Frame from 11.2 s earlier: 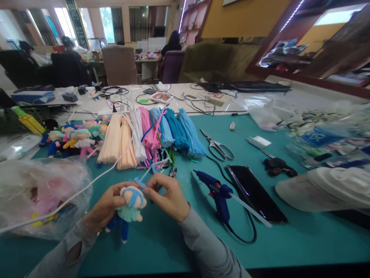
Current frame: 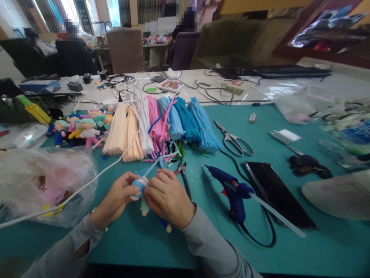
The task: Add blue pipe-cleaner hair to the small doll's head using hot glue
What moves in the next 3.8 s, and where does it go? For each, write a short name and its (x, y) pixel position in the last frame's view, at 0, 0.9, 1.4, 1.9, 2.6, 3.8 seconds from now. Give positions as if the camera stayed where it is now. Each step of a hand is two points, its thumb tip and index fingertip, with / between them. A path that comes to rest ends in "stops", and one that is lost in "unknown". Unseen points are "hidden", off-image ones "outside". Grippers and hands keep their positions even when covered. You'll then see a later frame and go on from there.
small doll with mint top and blue trousers: (144, 198) (145, 189) (144, 192) (144, 200) (147, 202) (148, 209)
right hand: (146, 186)/(148, 196) (151, 188)/(153, 196) (150, 188)/(153, 194) (146, 191)/(151, 194) (154, 180)/(158, 189) (148, 189)/(150, 188)

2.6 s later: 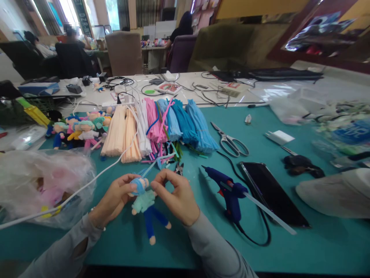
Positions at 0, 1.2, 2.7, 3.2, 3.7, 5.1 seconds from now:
small doll with mint top and blue trousers: (144, 202) (145, 209) (146, 207) (145, 211) (146, 212) (143, 207)
left hand: (139, 185)/(140, 178) (144, 192)/(143, 184) (143, 184)/(144, 182) (143, 192)/(145, 185) (144, 190)/(146, 184) (138, 179)/(140, 182)
right hand: (150, 180)/(155, 189) (145, 190)/(148, 188) (146, 183)/(150, 187) (137, 197)/(138, 195) (146, 189)/(142, 195) outside/(244, 275)

